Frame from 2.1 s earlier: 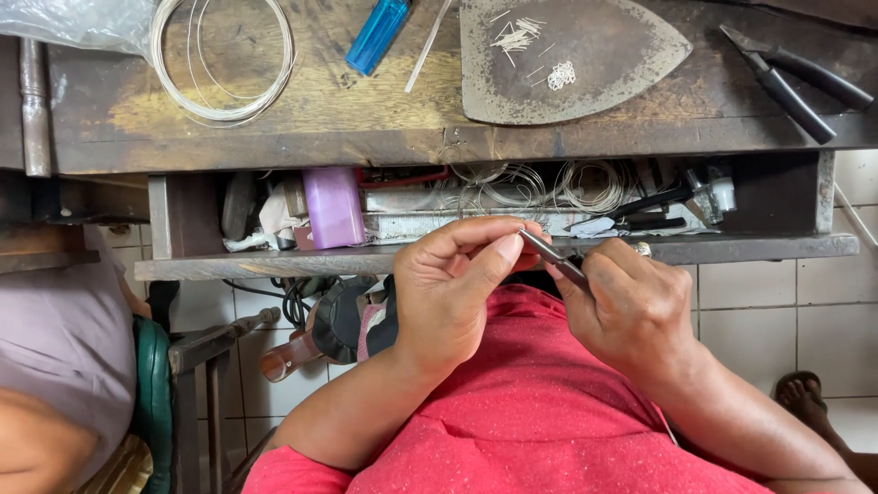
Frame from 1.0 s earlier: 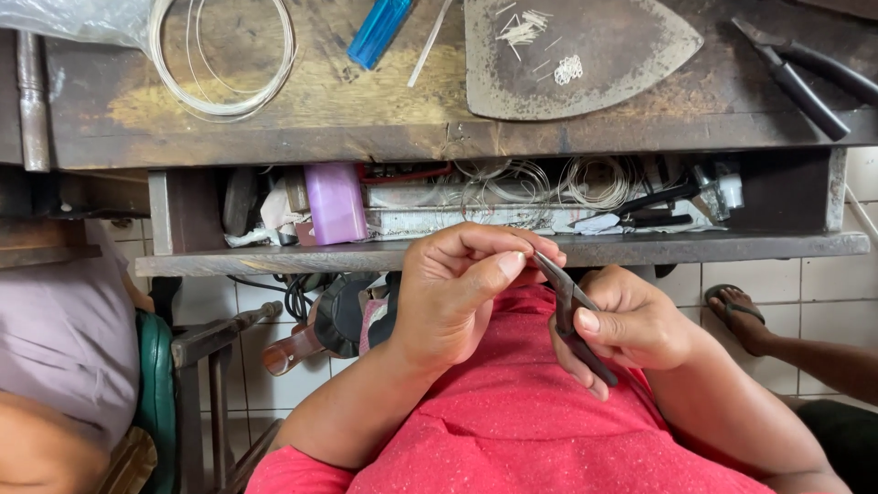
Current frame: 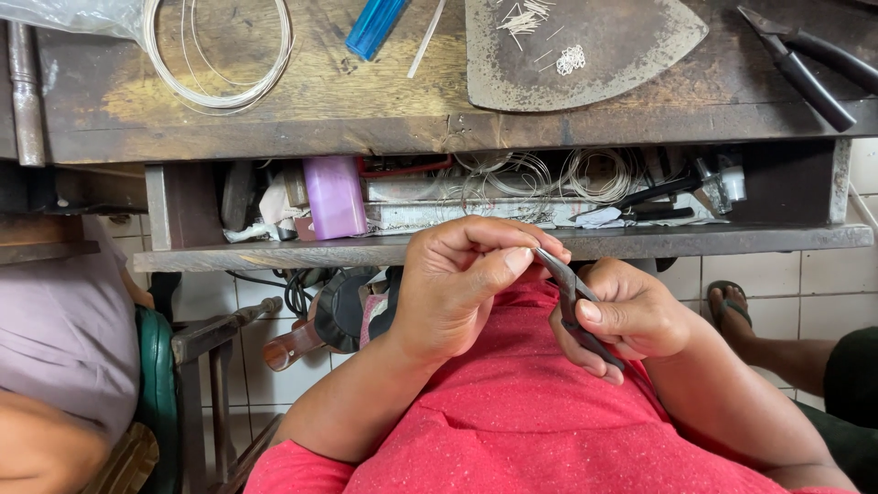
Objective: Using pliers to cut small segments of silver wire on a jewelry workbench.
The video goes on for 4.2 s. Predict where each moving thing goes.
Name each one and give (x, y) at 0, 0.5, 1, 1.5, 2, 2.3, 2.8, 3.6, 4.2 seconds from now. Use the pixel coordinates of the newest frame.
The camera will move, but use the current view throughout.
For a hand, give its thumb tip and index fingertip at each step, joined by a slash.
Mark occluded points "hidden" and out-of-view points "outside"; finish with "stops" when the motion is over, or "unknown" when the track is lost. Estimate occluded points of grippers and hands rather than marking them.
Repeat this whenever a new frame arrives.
dark-handled needle-nose pliers: (572, 294) (570, 291) (576, 292) (573, 292) (574, 293) (575, 294) (574, 291) (571, 274) (572, 275)
left hand: (522, 260)/(528, 252) (527, 258)/(533, 257) (534, 270)/(536, 266) (534, 262)/(537, 264) (536, 261)/(537, 260) (536, 259)/(541, 261) (532, 262)/(536, 259) (518, 237)/(528, 235) (527, 238)/(528, 231)
right hand: (582, 312)/(612, 346) (567, 310)/(592, 353) (557, 308)/(578, 329) (567, 316)/(576, 353) (575, 319)/(589, 361) (573, 320)/(586, 365) (561, 308)/(583, 331) (554, 276)/(583, 295) (553, 275)/(591, 302)

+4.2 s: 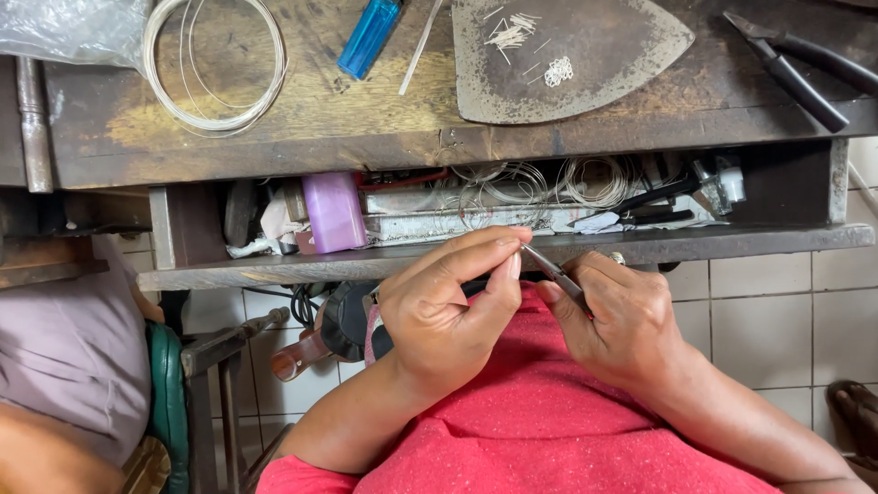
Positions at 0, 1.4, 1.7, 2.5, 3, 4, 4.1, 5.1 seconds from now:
dark-handled needle-nose pliers: (567, 284) (561, 285) (570, 304) (572, 319) (570, 317) (561, 287) (561, 286) (563, 276)
small silver wire piece: (521, 244) (514, 245) (523, 271) (526, 294) (525, 293) (511, 247) stops
left hand: (515, 251)/(516, 246) (505, 256)/(505, 252) (508, 272)/(509, 276) (526, 297)/(526, 292) (524, 296)/(527, 294) (505, 263)/(504, 256) (506, 262)/(503, 255) (503, 262)/(512, 264)
right hand: (547, 284)/(586, 311) (545, 293)/(576, 313) (571, 329)/(574, 363) (580, 343)/(604, 379) (571, 339)/(606, 368) (543, 302)/(582, 313) (542, 300)/(580, 313) (549, 274)/(589, 302)

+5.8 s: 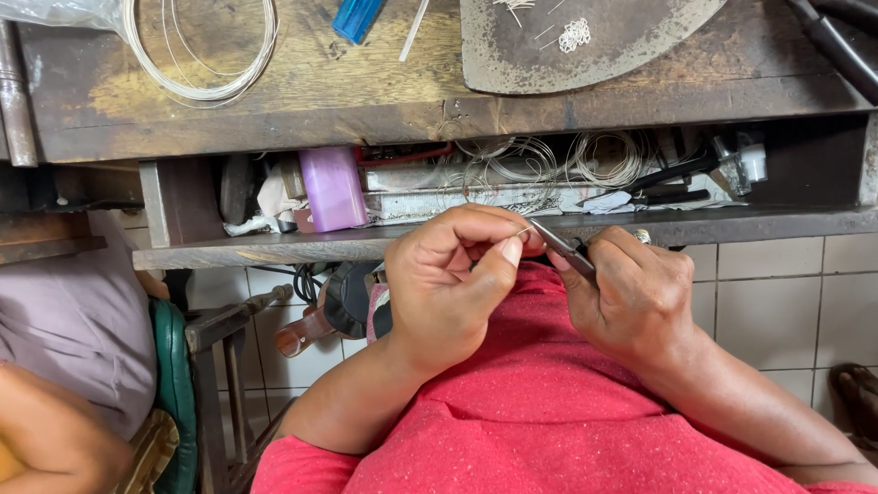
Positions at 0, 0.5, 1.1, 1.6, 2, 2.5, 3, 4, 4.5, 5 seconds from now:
dark-handled needle-nose pliers: (576, 258) (579, 259) (569, 267) (570, 264) (568, 262) (569, 262) (568, 260) (578, 278) (591, 333) (581, 336)
small silver wire piece: (524, 231) (527, 233) (521, 231) (524, 232) (524, 230) (526, 232) (524, 228) (538, 247) (582, 345) (574, 343)
left hand: (517, 240)/(521, 244) (510, 247)/(518, 229) (512, 233)/(512, 236) (512, 242)/(525, 238) (508, 237)/(523, 235) (499, 247)/(520, 230) (512, 235)/(525, 230) (527, 253)/(533, 248) (560, 379)/(576, 322) (568, 354)/(571, 319)
right hand: (559, 252)/(603, 284) (560, 252)/(596, 283) (551, 271)/(584, 284) (555, 259)/(604, 292) (554, 257)/(603, 288) (556, 256)/(598, 286) (552, 256)/(599, 286) (557, 282)/(588, 295) (568, 327)/(586, 317) (564, 340)/(577, 316)

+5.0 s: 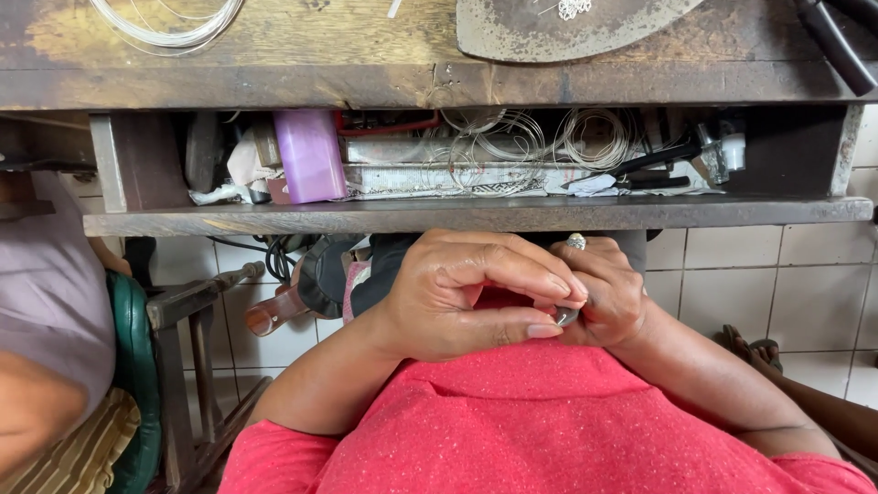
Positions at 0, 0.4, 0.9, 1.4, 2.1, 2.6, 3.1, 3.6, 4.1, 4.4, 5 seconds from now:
dark-handled needle-nose pliers: (567, 314) (558, 329) (552, 295) (557, 266) (555, 269) (554, 259) (542, 251) (544, 263) (543, 268) stops
small silver wire piece: (561, 320) (554, 336) (528, 278) (527, 243) (538, 250) (518, 228) (507, 213) (511, 233) (519, 243) (511, 240) (510, 238)
left hand: (558, 330)/(564, 293) (551, 343)/(559, 303) (523, 288)/(541, 271) (532, 254)/(532, 240) (539, 262)/(539, 237) (515, 234)/(523, 213) (494, 208)/(518, 196) (507, 248)/(512, 224) (512, 248)/(511, 240) (506, 238)/(504, 234) (504, 240)/(503, 228)
right hand: (550, 317)/(562, 295) (543, 331)/(544, 305) (552, 324)/(575, 340) (537, 287)/(548, 307) (545, 288)/(565, 320) (533, 274)/(560, 284) (525, 267)/(552, 278) (533, 285)/(544, 318) (537, 294)/(543, 328) (534, 291)/(543, 324) (532, 292)/(532, 324)

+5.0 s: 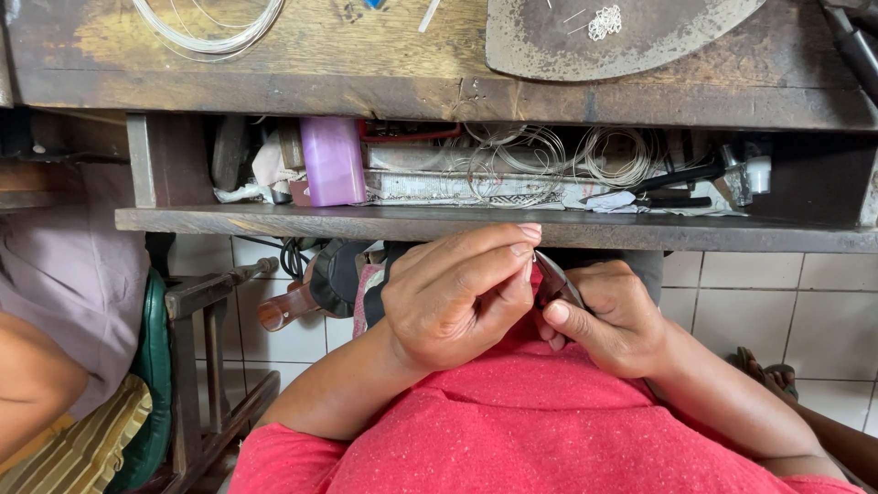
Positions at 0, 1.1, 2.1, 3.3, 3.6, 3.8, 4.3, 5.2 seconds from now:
dark-handled needle-nose pliers: (557, 284) (565, 293) (572, 290) (588, 268) stops
small silver wire piece: (532, 255) (545, 272) (550, 270) (534, 232) stops
left hand: (528, 258)/(528, 247) (539, 283)/(542, 269) (542, 283)/(545, 265) (513, 233)/(527, 233) (516, 232)/(528, 237) (513, 239)/(532, 234) (521, 242)/(528, 234) (524, 244)/(533, 230)
right hand: (551, 309)/(548, 340) (557, 315)/(560, 345) (559, 309)/(567, 336) (569, 278)/(608, 291) (564, 265)/(626, 291) (569, 270)/(622, 292) stops

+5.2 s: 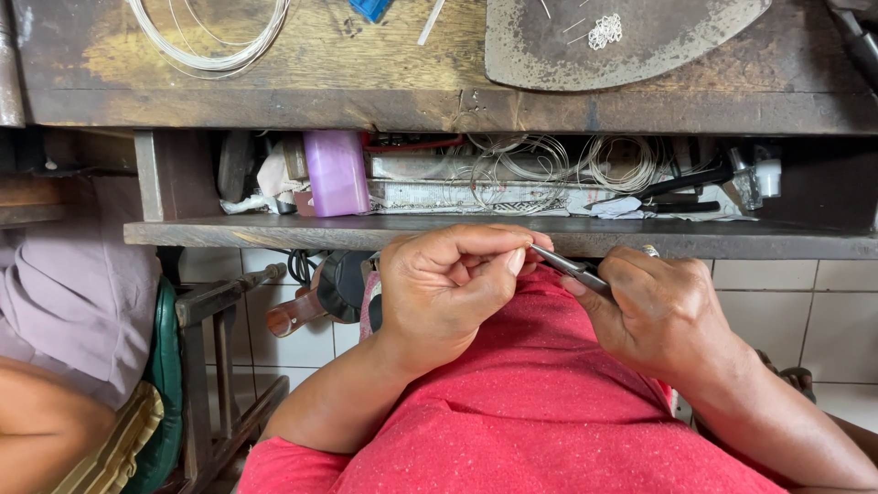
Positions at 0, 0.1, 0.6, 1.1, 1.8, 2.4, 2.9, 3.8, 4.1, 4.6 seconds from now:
dark-handled needle-nose pliers: (586, 276) (587, 276) (586, 275) (585, 280) (599, 271) (598, 273) (596, 274) (583, 263) (573, 261) (574, 291)
small silver wire piece: (530, 244) (531, 244) (524, 245) (519, 259) (529, 263) (521, 269) (516, 276) (516, 234) (513, 223) (527, 261)
left hand: (522, 259)/(531, 245) (520, 258)/(530, 243) (522, 258)/(527, 230) (514, 251)/(520, 265) (511, 254)/(517, 259) (514, 264)/(514, 272) (501, 271)/(506, 286) (506, 230)/(514, 244) (503, 221)/(517, 227) (517, 260)/(531, 251)
right hand: (572, 282)/(620, 303) (573, 285)/(621, 303) (571, 289)/(624, 310) (580, 278)/(634, 305) (585, 280)/(652, 291) (584, 293)/(656, 285) (589, 284)/(663, 283) (570, 275)/(625, 293) (558, 273)/(605, 293) (571, 319)/(605, 361)

